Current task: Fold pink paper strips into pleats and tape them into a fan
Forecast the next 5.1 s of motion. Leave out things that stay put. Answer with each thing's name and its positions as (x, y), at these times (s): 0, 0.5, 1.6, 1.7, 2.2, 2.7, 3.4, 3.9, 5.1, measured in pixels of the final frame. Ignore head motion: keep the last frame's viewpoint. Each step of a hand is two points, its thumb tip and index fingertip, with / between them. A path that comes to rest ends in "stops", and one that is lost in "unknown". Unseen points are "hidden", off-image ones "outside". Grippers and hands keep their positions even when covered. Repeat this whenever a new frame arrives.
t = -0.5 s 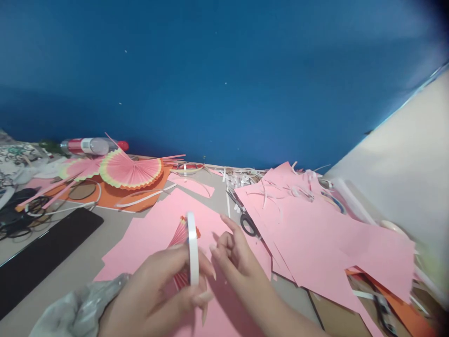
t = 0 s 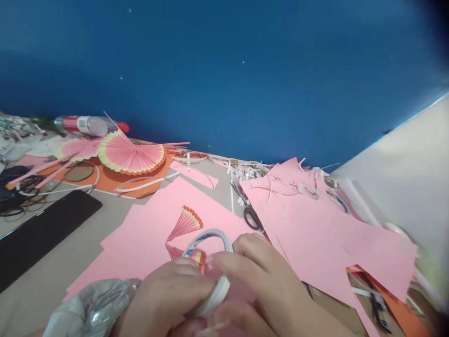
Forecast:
white tape roll: (208, 269) (190, 248) (186, 238) (187, 238) (191, 241) (180, 230) (209, 270) (221, 248) (230, 231)
small pink pleated fan with orange edge: (181, 236) (181, 236) (181, 236) (181, 236) (181, 236) (181, 236) (181, 236) (186, 256) (184, 250)
left hand: (209, 326)/(221, 313) (198, 277)/(202, 293) (200, 265)/(205, 269) (201, 265)/(202, 273) (204, 272)/(204, 284) (198, 253)/(201, 244) outside/(215, 273) (188, 250)/(191, 252) (177, 234)/(170, 240)
right hand: (216, 299)/(210, 267) (223, 277)/(201, 259) (227, 285)/(203, 273) (227, 291)/(206, 280) (220, 286)/(216, 277) unknown

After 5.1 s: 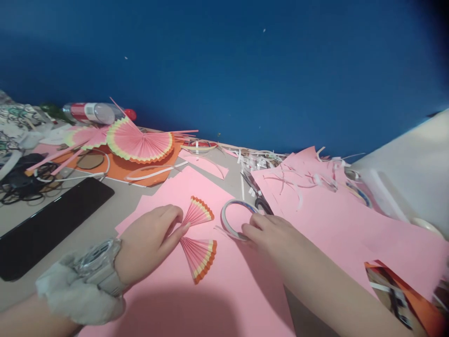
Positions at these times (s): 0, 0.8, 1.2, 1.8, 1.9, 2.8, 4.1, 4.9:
white tape roll: (240, 221) (231, 213) stops
left hand: (188, 223)/(181, 228) (173, 227)/(184, 227) (183, 247)/(189, 229) (186, 243)/(188, 229) (186, 244)/(188, 229) (185, 242)/(189, 229) (188, 241)/(192, 233) (186, 241)/(190, 233)
right hand: (251, 236)/(248, 238) (215, 236)/(209, 239) (203, 234)/(201, 238) (200, 236)/(197, 241) (200, 235)/(198, 239) (199, 235)/(197, 240) stops

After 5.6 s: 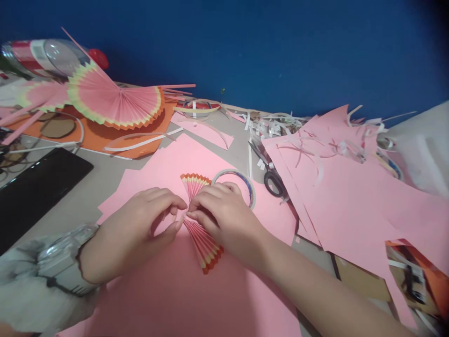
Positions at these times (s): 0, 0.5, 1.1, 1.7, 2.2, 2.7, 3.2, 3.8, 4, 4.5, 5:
small pink pleated fan with orange edge: (196, 223) (196, 224) (196, 225) (196, 226) (199, 229) (198, 221) (192, 220) (189, 218) stops
left hand: (182, 217)/(187, 210) (179, 219)/(187, 212) (179, 218)/(187, 211) (183, 220)/(186, 217) (194, 221)/(184, 222) (192, 207)/(173, 216) (182, 202)/(166, 214) (205, 185)/(195, 186) (204, 186)/(197, 186) (202, 184)/(204, 183) (197, 184)/(204, 182)
right hand: (193, 209)/(192, 215) (193, 214)/(194, 218) (192, 211)/(192, 215) (190, 211)/(197, 210) (201, 214)/(204, 208) (215, 206)/(223, 192) (221, 203)/(222, 206) (215, 203)/(219, 204) (215, 203)/(219, 206) (214, 197)/(217, 202) (212, 194)/(217, 199)

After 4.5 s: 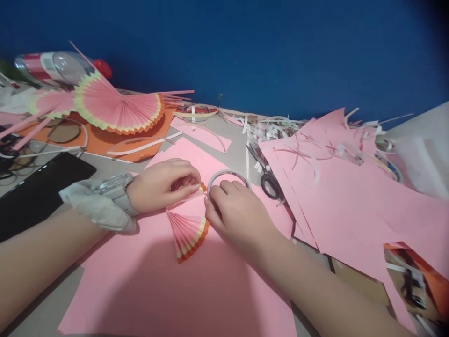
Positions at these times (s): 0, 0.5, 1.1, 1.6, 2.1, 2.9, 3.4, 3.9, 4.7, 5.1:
white tape roll: (229, 189) (228, 190) (228, 188) (230, 188) (233, 181) stops
left hand: (199, 187)/(201, 185) (194, 187)/(201, 184) (192, 189)/(198, 189) (197, 191)/(195, 192) (188, 201)/(189, 200) (190, 196)/(184, 203) (189, 196)/(194, 196) (188, 197)/(196, 195) (192, 197)/(191, 190) (196, 192)/(200, 189)
right hand: (211, 199)/(215, 204) (209, 196)/(214, 201) (204, 196)/(203, 197) (200, 198)/(204, 197) (199, 197)/(202, 195) (201, 194)/(204, 193) (202, 193)/(208, 192) (208, 190)/(209, 192) (209, 189)/(207, 183) (206, 188)/(207, 186)

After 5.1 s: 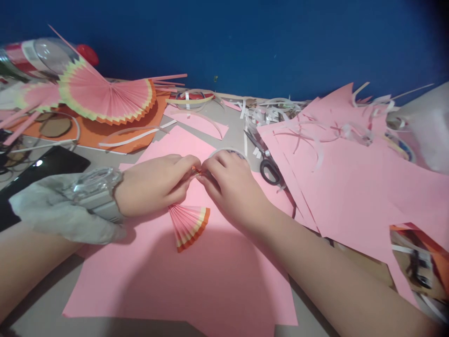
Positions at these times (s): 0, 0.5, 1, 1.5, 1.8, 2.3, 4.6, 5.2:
small pink pleated fan with orange edge: (187, 210) (173, 205) (157, 208) (152, 215) (150, 217) (166, 225) hidden (156, 221)
black-handled scissors: (265, 157) (265, 157) (265, 157) (265, 157) (265, 157) (265, 157) (292, 145) (245, 194)
left hand: (191, 180)/(195, 178) (194, 178)/(171, 178) (190, 178)/(179, 184) (195, 179)/(181, 184) (195, 175)/(189, 183) (197, 171)/(190, 180) unknown
right hand: (202, 176)/(202, 174) (203, 175)/(203, 175) (203, 176)/(200, 167) (201, 176)/(200, 177) (203, 174)/(202, 173) (203, 172)/(203, 171) (313, 147)/(301, 150) (264, 206)/(246, 203)

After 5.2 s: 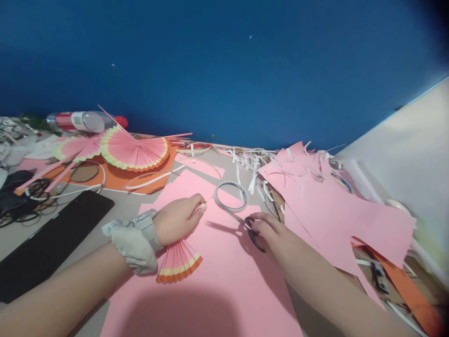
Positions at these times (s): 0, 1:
small pink pleated fan with orange edge: (179, 254) (183, 242)
left hand: (207, 205)/(204, 213) (197, 196)/(192, 197)
right hand: (262, 235)/(248, 233) (257, 245)/(260, 247)

